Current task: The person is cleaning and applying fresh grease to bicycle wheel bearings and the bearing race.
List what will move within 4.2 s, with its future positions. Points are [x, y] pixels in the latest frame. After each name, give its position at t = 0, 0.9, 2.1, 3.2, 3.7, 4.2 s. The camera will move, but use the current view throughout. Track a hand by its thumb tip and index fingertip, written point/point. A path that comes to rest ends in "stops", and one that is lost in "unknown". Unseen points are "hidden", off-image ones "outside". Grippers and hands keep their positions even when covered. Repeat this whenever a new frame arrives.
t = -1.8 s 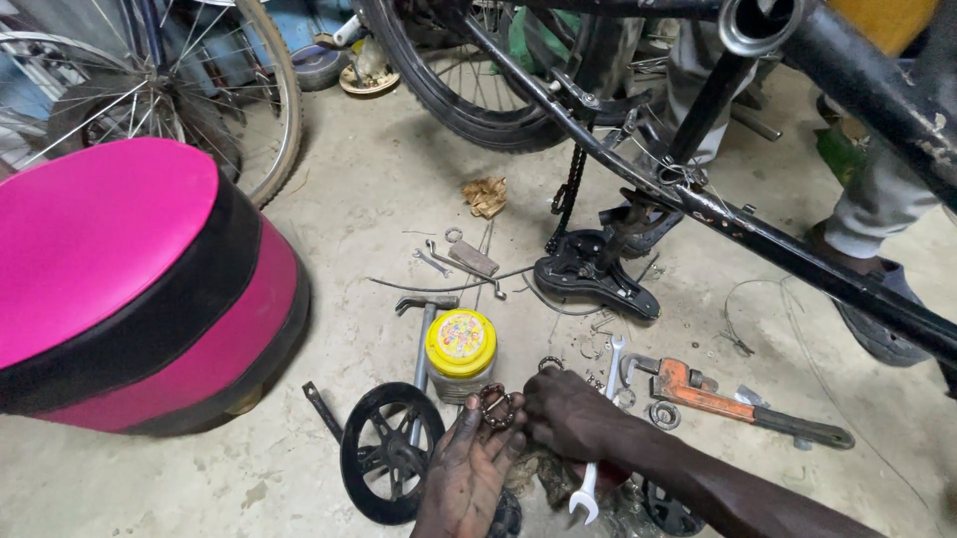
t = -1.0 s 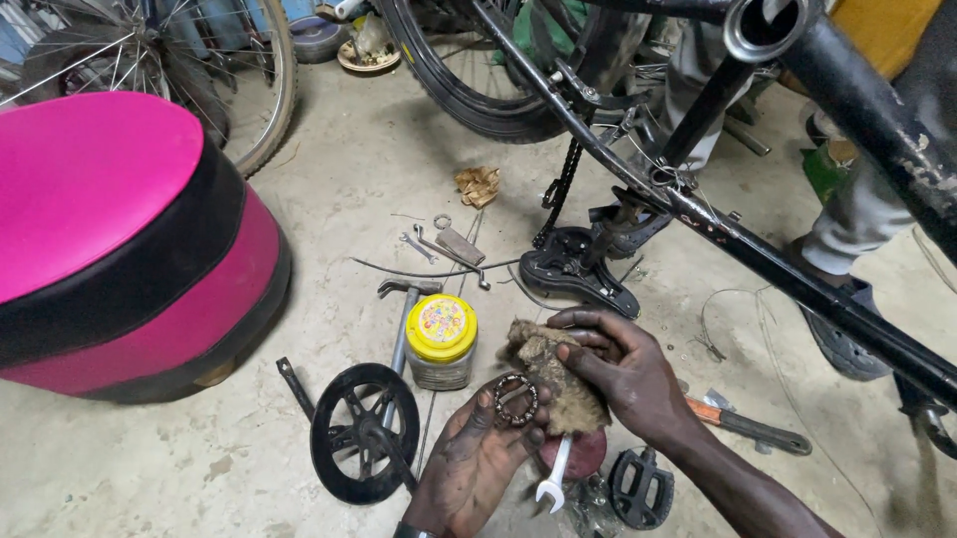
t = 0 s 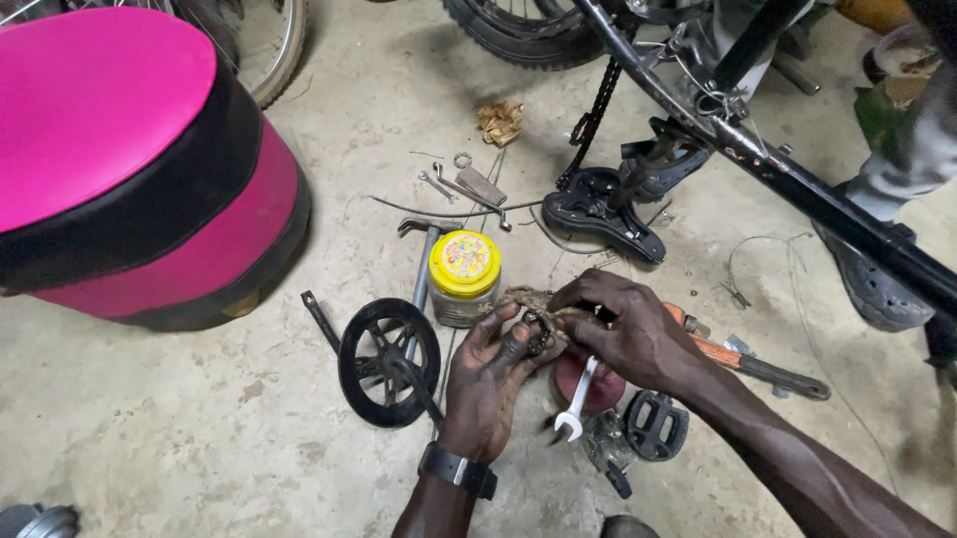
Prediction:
dirty brown rag: [538, 314] [577, 334] [581, 365] [587, 345] [590, 352] [585, 374]
left hand: [521, 339]/[513, 309] [522, 351]/[516, 296] [546, 370]/[523, 300] [532, 351]/[526, 299] [529, 350]/[524, 297] [538, 358]/[521, 296]
right hand: [569, 327]/[559, 312] [577, 313]/[566, 301] [576, 333]/[571, 325] [581, 305]/[570, 298] [601, 312]/[572, 311] [561, 334]/[559, 326]

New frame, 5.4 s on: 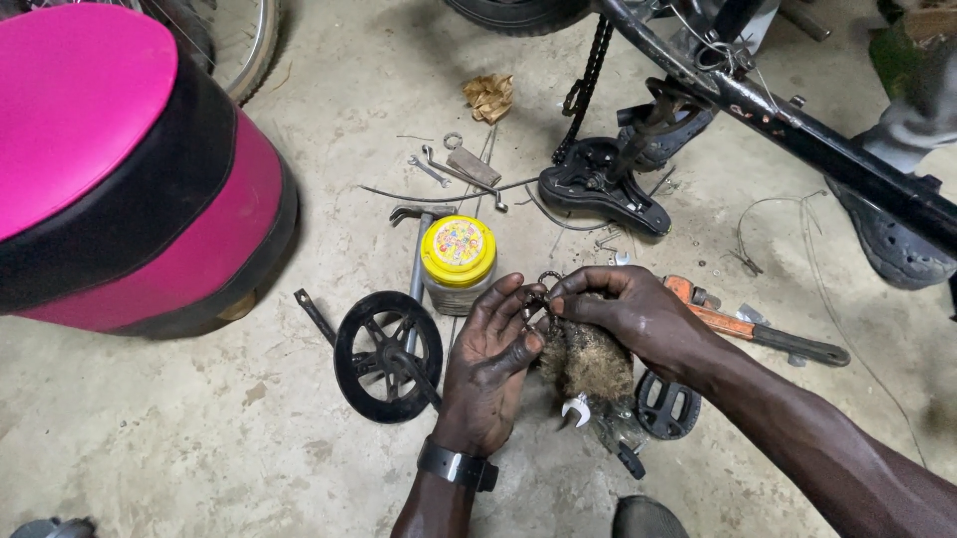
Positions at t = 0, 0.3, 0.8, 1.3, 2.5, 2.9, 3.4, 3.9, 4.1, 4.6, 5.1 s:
caged ball bearing ring: [537, 311] [531, 308] [528, 295] [546, 290] [514, 283] [525, 286] [528, 294] [532, 285] [539, 272] [538, 284] [520, 291]
dirty brown rag: [585, 360] [582, 350] [557, 322] [568, 331] [576, 290] [564, 286] [550, 323] [542, 316] [559, 337] [555, 310] [539, 318]
left hand: [539, 348]/[516, 275] [530, 342]/[509, 271] [540, 342]/[507, 270] [560, 330]/[547, 306] [503, 293]/[499, 288] [510, 294]/[508, 285] [513, 307]/[509, 293] [513, 310]/[514, 293] [545, 316]/[535, 299] [518, 298]/[514, 290] [504, 286]/[510, 284]
right hand: [565, 310]/[554, 310] [577, 298]/[560, 296] [548, 312]/[542, 277] [560, 287]/[577, 262] [588, 253]/[589, 222] [562, 261]/[553, 221] [544, 305]/[556, 306] [548, 305]/[546, 292] [555, 294]/[560, 290] [548, 288]/[546, 282] [547, 304]/[532, 290]

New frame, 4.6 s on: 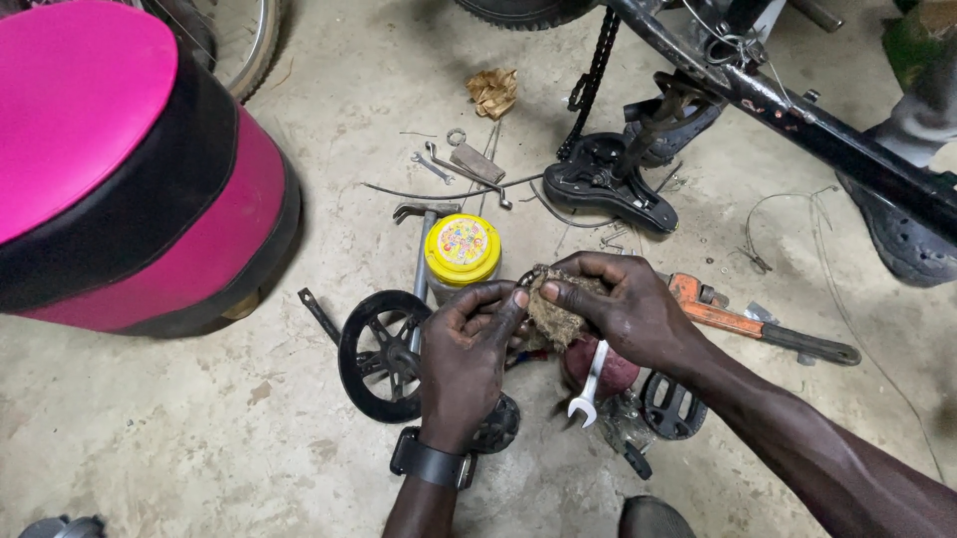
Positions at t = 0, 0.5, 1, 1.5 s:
caged ball bearing ring: [538, 285] [520, 293] [504, 286] [508, 289]
dirty brown rag: [556, 312] [539, 320] [554, 303] [531, 346]
left hand: [518, 301]/[514, 292] [504, 288]/[510, 286] [489, 291]/[488, 284] [484, 298]/[486, 288]
right hand: [549, 289]/[547, 283] [547, 306]/[532, 291] [578, 277]/[581, 261] [536, 322]/[539, 297]

